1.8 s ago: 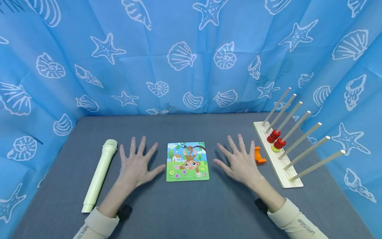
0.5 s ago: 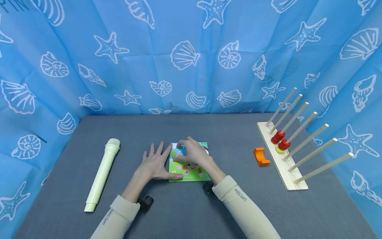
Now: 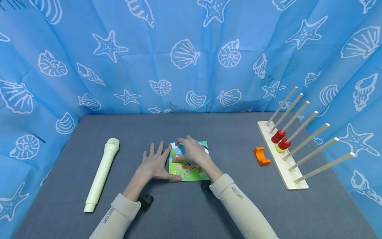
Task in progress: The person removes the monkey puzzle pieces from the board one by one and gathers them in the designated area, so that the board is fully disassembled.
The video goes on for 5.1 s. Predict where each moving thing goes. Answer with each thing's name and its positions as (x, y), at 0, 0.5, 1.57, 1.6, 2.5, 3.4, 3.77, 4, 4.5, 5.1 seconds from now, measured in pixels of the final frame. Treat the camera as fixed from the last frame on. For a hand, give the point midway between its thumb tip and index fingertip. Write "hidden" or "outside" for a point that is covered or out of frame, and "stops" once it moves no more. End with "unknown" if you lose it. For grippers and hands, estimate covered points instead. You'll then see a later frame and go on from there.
monkey puzzle board: (190, 161) (190, 161) (190, 161) (190, 161) (190, 161) (190, 161) (190, 161) (189, 162) (182, 165) (182, 165)
puzzle piece with treetop and sky: (177, 148) (176, 148) (176, 149) (176, 149) (177, 148) (183, 147) (195, 141) (203, 140) (209, 140) (208, 143)
right hand: (177, 153) (177, 154) (176, 153) (176, 153) (178, 152) (186, 148) (197, 142) (205, 140) (212, 141) (211, 143)

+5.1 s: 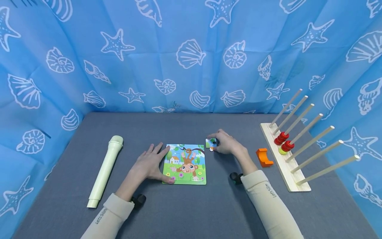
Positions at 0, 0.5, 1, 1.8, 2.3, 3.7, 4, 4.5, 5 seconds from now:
right hand: (214, 143) (212, 145) (211, 144) (194, 147) (185, 153) stops

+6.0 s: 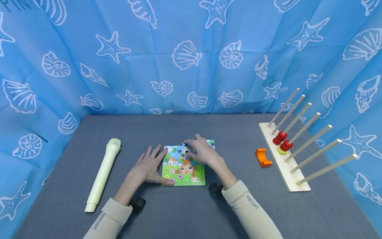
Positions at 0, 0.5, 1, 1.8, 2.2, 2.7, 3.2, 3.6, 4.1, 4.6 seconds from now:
puzzle piece with monkey tail: (188, 149) (204, 145) (220, 142) (224, 144) stops
right hand: (187, 149) (206, 145) (222, 142) (225, 145) (225, 145) (219, 143) (208, 147) (201, 150) (194, 157) (194, 159)

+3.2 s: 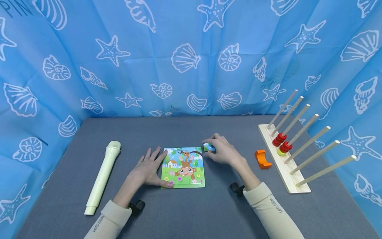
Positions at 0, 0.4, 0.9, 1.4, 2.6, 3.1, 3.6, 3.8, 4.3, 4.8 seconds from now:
right hand: (207, 149) (200, 152) (193, 159) (193, 161) (192, 159) (192, 157) (194, 156) stops

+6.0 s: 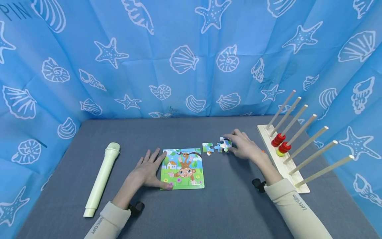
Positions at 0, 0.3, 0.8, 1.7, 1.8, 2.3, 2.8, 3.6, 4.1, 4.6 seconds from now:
puzzle piece with curved branch: (226, 143) (235, 144) (238, 147) stops
right hand: (229, 142) (238, 143) (242, 145) (236, 146) (234, 145) (222, 146) (206, 151) (180, 163) (173, 171) (172, 172)

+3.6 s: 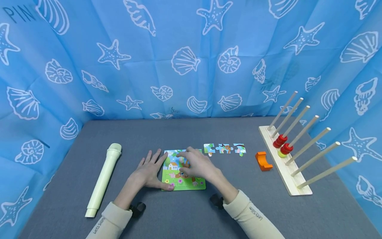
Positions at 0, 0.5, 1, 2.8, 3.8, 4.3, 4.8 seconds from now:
puzzle piece with house: (171, 169) (171, 169) (171, 169) (172, 168) (179, 166) (193, 163) (209, 162)
right hand: (182, 164) (174, 172) (173, 172) (173, 170) (180, 167) (196, 165) (213, 165)

